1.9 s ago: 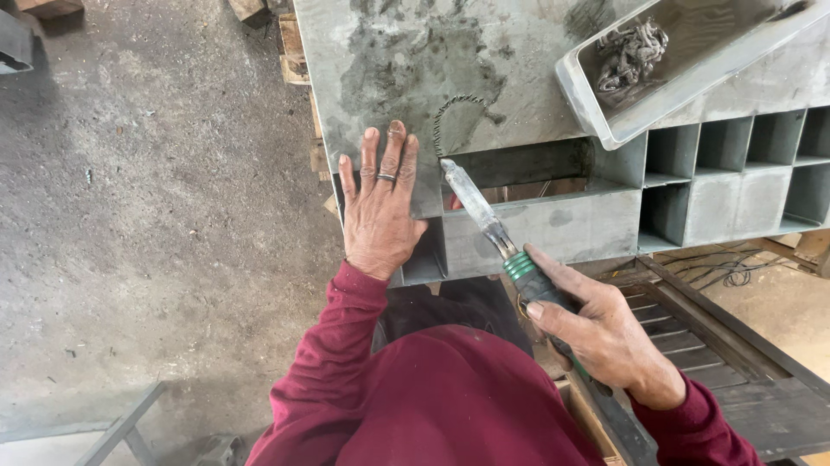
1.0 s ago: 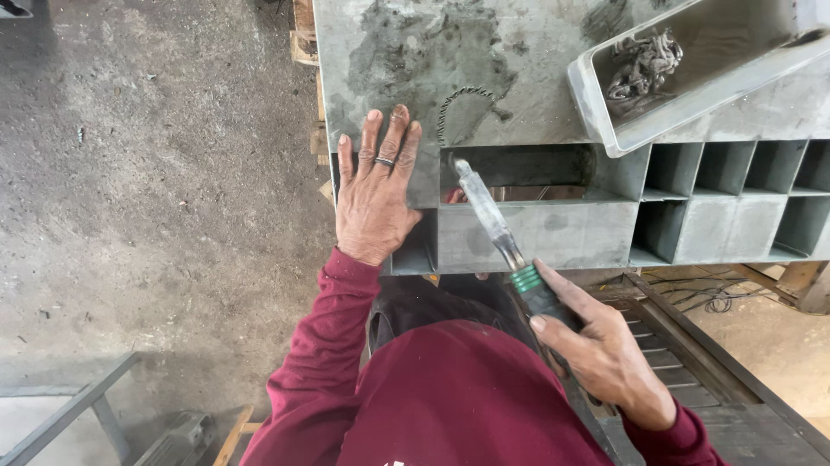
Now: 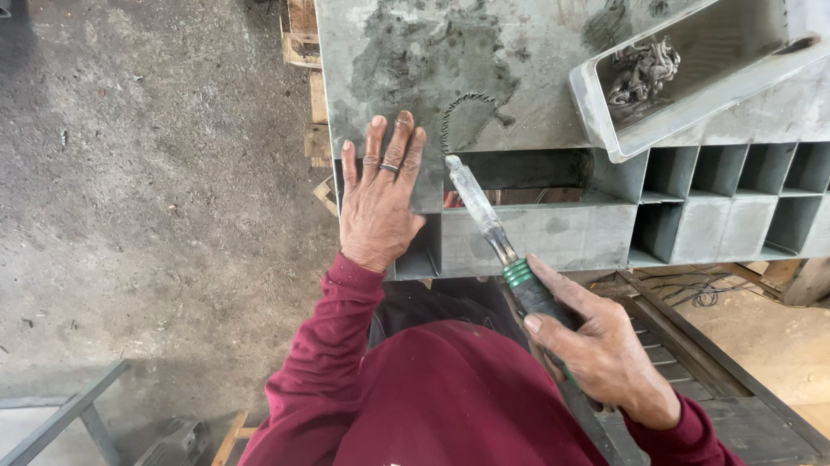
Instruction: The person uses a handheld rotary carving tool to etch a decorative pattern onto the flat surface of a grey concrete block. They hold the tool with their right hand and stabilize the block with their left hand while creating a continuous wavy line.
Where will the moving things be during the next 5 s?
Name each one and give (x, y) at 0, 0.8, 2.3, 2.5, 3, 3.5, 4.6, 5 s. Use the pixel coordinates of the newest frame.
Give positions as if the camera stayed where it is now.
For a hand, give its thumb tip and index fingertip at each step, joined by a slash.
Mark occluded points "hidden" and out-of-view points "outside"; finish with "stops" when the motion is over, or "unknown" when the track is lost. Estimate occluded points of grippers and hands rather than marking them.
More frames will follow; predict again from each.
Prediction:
soldering iron with green and black handle: (503, 246) (533, 214) (480, 284) (476, 275) (484, 267) (500, 265) (470, 261) (470, 256)
left hand: (441, 199)/(418, 127) (443, 204)/(418, 132) (436, 70)/(453, 41) (444, 68)/(455, 40) (444, 62)/(453, 34) unknown
right hand: (531, 321)/(532, 261) (610, 281)/(576, 229) (496, 335)/(467, 309) (489, 319)/(466, 306) (491, 321)/(505, 267) (517, 318)/(522, 264) (470, 320)/(494, 266) (468, 314)/(494, 259)

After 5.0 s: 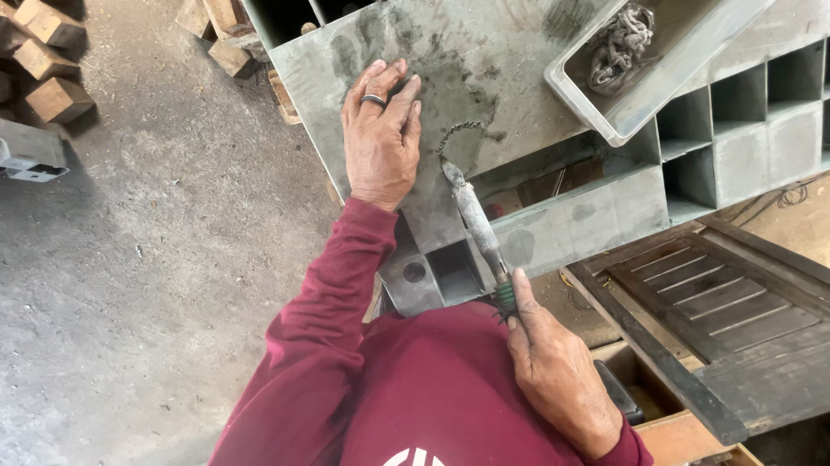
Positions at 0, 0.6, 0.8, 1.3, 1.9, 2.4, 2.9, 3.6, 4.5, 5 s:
left hand: (416, 106)/(415, 79) (421, 107)/(421, 78) (435, 121)/(440, 93) (436, 124)/(442, 100) (435, 127)/(441, 102) (435, 125)/(441, 101) (432, 125)/(438, 101) (430, 124)/(436, 102) (429, 122)/(434, 100) (426, 211)/(394, 167)
right hand: (515, 326)/(523, 267) (527, 341)/(533, 282) (522, 340)/(527, 285) (514, 326)/(524, 265) (515, 322)/(527, 263) (515, 319)/(528, 260) (524, 308)/(532, 249) (524, 308)/(532, 249) (528, 320)/(532, 260) (526, 323)/(534, 264)

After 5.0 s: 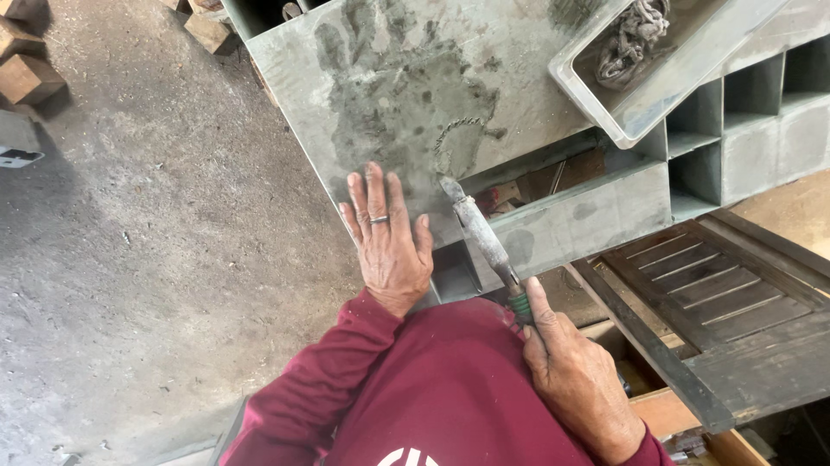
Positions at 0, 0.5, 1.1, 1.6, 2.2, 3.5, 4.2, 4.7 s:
soldering iron with green and black handle: (511, 282) (515, 290) (511, 273) (511, 266) (509, 259) (524, 245) (530, 238) (520, 245)
right hand: (528, 336)/(538, 275) (536, 337)/(539, 279) (530, 326)/(534, 265) (526, 322)/(533, 257) (527, 312)/(533, 248) (545, 295)/(544, 237) (551, 286)/(548, 225) (548, 299)/(538, 236)

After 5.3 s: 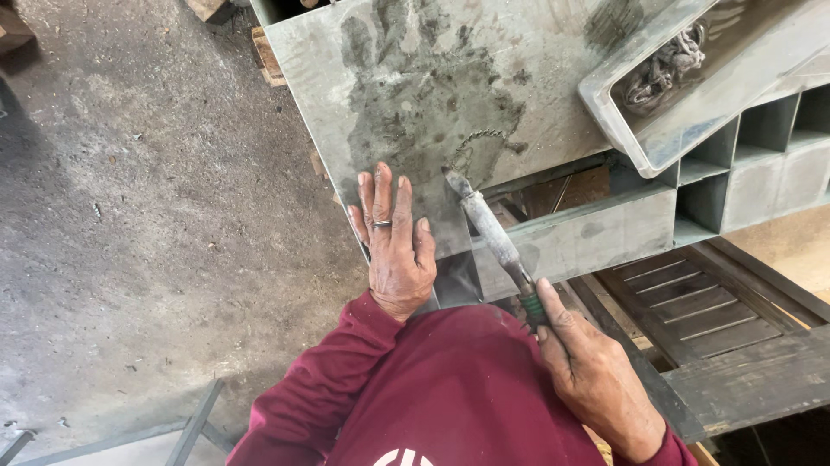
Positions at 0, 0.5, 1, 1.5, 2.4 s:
soldering iron with green and black handle: (523, 282) (535, 261) (523, 294) (529, 285) (526, 268)
right hand: (540, 337)/(544, 278) (552, 316)/(557, 257) (541, 350)/(547, 289) (546, 342)/(552, 283) (543, 323)/(548, 263)

